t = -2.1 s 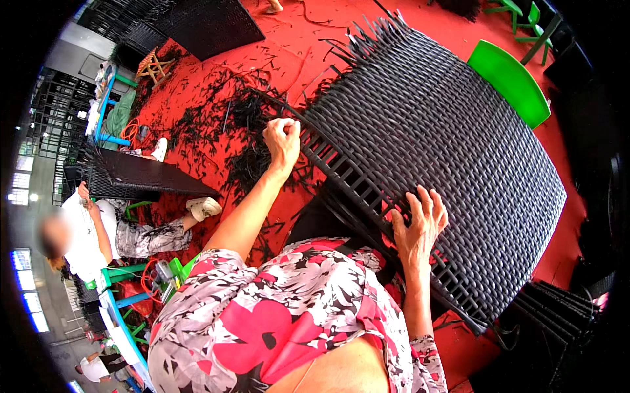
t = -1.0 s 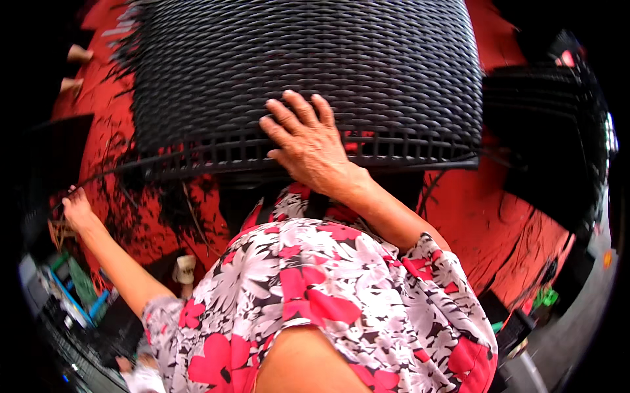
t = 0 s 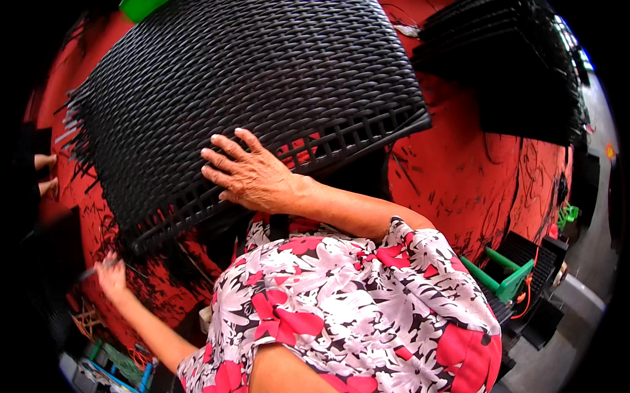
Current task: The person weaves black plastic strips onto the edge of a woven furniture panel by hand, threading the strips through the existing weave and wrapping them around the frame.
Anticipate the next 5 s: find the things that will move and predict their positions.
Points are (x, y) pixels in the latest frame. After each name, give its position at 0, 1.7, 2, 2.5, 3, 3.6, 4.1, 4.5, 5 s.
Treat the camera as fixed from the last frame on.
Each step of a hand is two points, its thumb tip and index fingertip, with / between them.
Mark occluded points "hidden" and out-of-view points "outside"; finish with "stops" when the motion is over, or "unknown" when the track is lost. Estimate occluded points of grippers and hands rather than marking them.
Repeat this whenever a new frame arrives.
black plastic weaving strip: (110, 260) (255, 160) (320, 137) (356, 120) (379, 112) (402, 130) (414, 138) (384, 126) (193, 182)
left hand: (94, 268)/(105, 258) (241, 165)/(226, 152) (305, 150)/(300, 123) (336, 138)/(337, 118) (347, 128)/(348, 113) (375, 184)/(374, 170) (367, 143)/(360, 135) (371, 143)/(370, 144) (151, 206)/(157, 210)
right hand: (223, 197)/(206, 171) (282, 156)/(275, 139) (341, 140)/(340, 127) (374, 125)/(377, 121) (394, 113)/(400, 112) (377, 134)/(381, 156) (410, 163)/(412, 154) (399, 132)/(412, 106) (270, 162)/(266, 158)

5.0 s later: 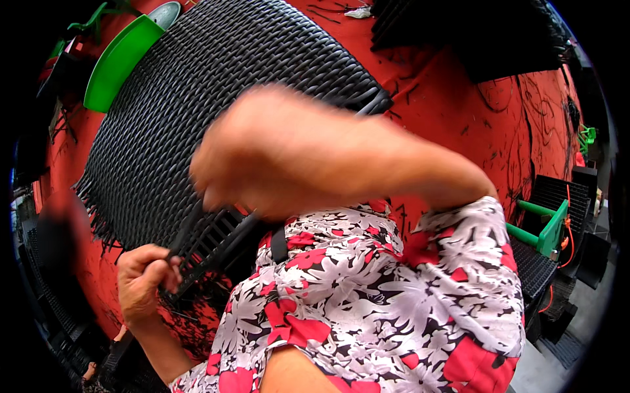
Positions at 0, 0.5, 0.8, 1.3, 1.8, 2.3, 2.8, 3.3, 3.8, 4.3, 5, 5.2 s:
black plastic weaving strip: (185, 232) (307, 173) (345, 190) (354, 193) (361, 93) (352, 113) (341, 110) (334, 138) (318, 137) (314, 153) (298, 162) (295, 162)
left hand: (166, 259)/(173, 261) (259, 192)/(259, 197) (324, 198)/(321, 200) (337, 202)/(331, 202) (335, 118)/(340, 112) (344, 131)/(337, 128) (327, 116)/(327, 111) (323, 146)/(318, 142) (309, 148)/(309, 147) (301, 163)/(302, 157) (277, 180)/(276, 175) (285, 177)/(285, 171)
right hand: (221, 200)/(222, 196) (438, 12)/(428, 2) (373, 184)/(366, 172) (372, 193)/(374, 185) (376, 89)/(374, 88) (363, 110)/(362, 104) (352, 100)/(345, 87) (348, 125)/(346, 125) (329, 126)/(315, 118) (325, 147)/(325, 144) (312, 158)/(310, 153) (314, 163)/(313, 160)

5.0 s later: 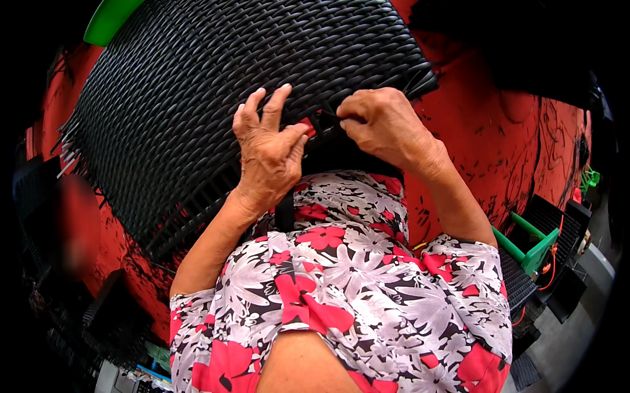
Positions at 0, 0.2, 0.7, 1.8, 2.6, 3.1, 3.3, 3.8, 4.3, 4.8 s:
black plastic weaving strip: (329, 120) (323, 119) (322, 119) (282, 137) (265, 152) (250, 163) (249, 166) (233, 181) (212, 193) (211, 189)
left hand: (300, 135)/(300, 128) (307, 133)/(309, 126) (314, 126)/(314, 121) (272, 148)/(273, 142) (259, 160)/(258, 157) (243, 176)/(244, 168) (244, 174)/(243, 168) (217, 194)/(217, 187) (208, 202)/(206, 200) (210, 199)/(207, 192)
right hand: (346, 119)/(344, 114) (345, 125)/(344, 121) (335, 120)/(333, 116) (296, 135)/(286, 123) (271, 147)/(264, 139) (270, 161)/(270, 160) (260, 164)/(254, 159) (242, 177)/(243, 172) (222, 190)/(208, 185) (221, 188)/(224, 182)

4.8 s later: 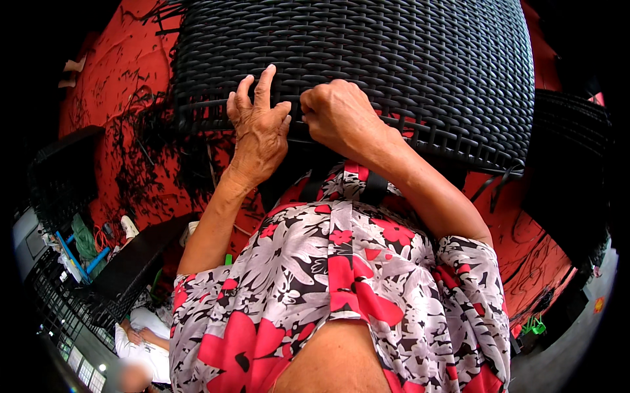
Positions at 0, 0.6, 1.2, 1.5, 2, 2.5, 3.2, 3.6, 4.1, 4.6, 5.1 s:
black plastic weaving strip: (296, 108) (268, 110) (217, 109) (239, 102) (283, 109) (348, 129) (360, 132) (366, 127) (497, 155) (500, 145) (496, 149)
left hand: (285, 116)/(288, 108) (249, 114)/(245, 111) (200, 100)/(198, 105) (212, 118)/(212, 110) (233, 116)/(236, 111) (149, 109)/(147, 90) (128, 122)/(133, 112) (131, 109)/(123, 118) (472, 147)/(480, 146) (482, 141)/(483, 138) (479, 137)/(481, 136)
right hand: (310, 114)/(315, 111) (285, 112)/(290, 108) (238, 114)/(233, 109) (271, 88)/(266, 84) (342, 126)/(328, 111) (496, 151)/(518, 148) (517, 177)/(517, 175) (509, 170)/(502, 177) (501, 173)/(506, 172) (509, 149)/(513, 140) (500, 163)/(502, 153)

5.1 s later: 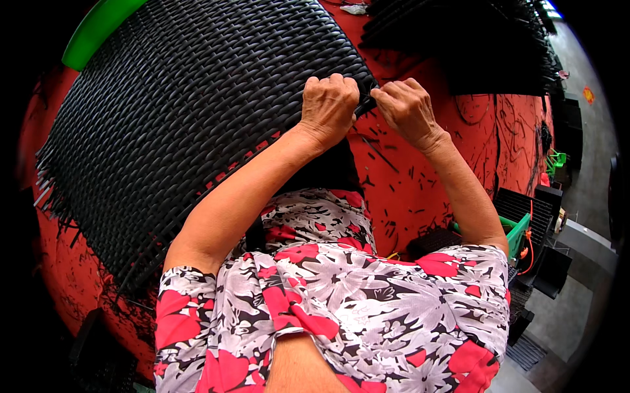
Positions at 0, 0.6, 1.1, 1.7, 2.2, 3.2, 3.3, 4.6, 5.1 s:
black plastic weaving strip: (366, 92) (356, 86) (361, 95) (377, 92) (371, 93) (221, 193) (228, 187) (290, 129) (297, 122)
left hand: (343, 97)/(344, 96) (345, 93)/(344, 90) (348, 104)/(345, 104) (350, 98)/(343, 97) (345, 100)/(342, 95) (113, 275)/(114, 269) (110, 280)/(111, 274) (257, 160)/(252, 157) (250, 150)/(238, 154)
right hand: (381, 100)/(375, 91) (365, 85)/(362, 83) (364, 94)/(360, 88) (393, 73)/(392, 70) (390, 93)/(382, 96) (405, 83)/(404, 72) (394, 82)/(393, 70) (323, 122)/(328, 115) (349, 103)/(351, 99)

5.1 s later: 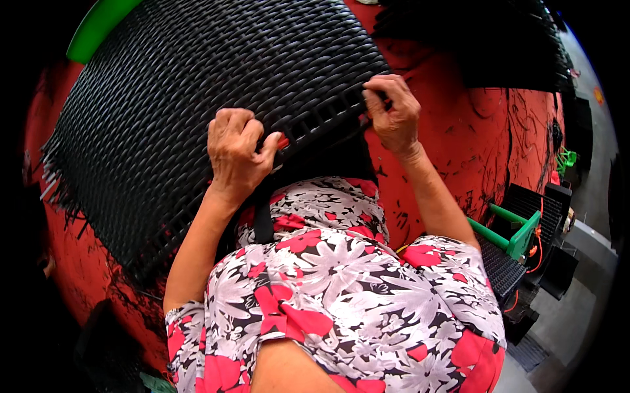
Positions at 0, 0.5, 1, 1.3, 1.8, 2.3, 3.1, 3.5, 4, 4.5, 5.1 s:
black plastic weaving strip: (320, 106) (374, 89) (379, 85) (372, 85) (341, 112) (327, 163) (351, 116) (311, 160) (314, 175) (341, 152) (371, 97)
left hand: (272, 134)/(260, 137) (354, 106)/(356, 98) (358, 93)/(353, 100) (352, 85)/(345, 92) (317, 131)/(309, 137) (291, 193)/(296, 196) (237, 180)/(241, 187) (279, 179)/(279, 185) (293, 180)/(290, 181) (319, 150)/(321, 146) (348, 103)/(353, 95)
right hand: (371, 89)/(373, 84) (374, 95)/(366, 112) (386, 112)/(380, 120) (384, 116)/(379, 114) (350, 140)/(360, 130) (353, 155)/(357, 139) (436, 85)/(447, 87) (351, 140)/(362, 139) (340, 179)/(342, 171) (362, 154)/(362, 148) (391, 91)/(392, 89)

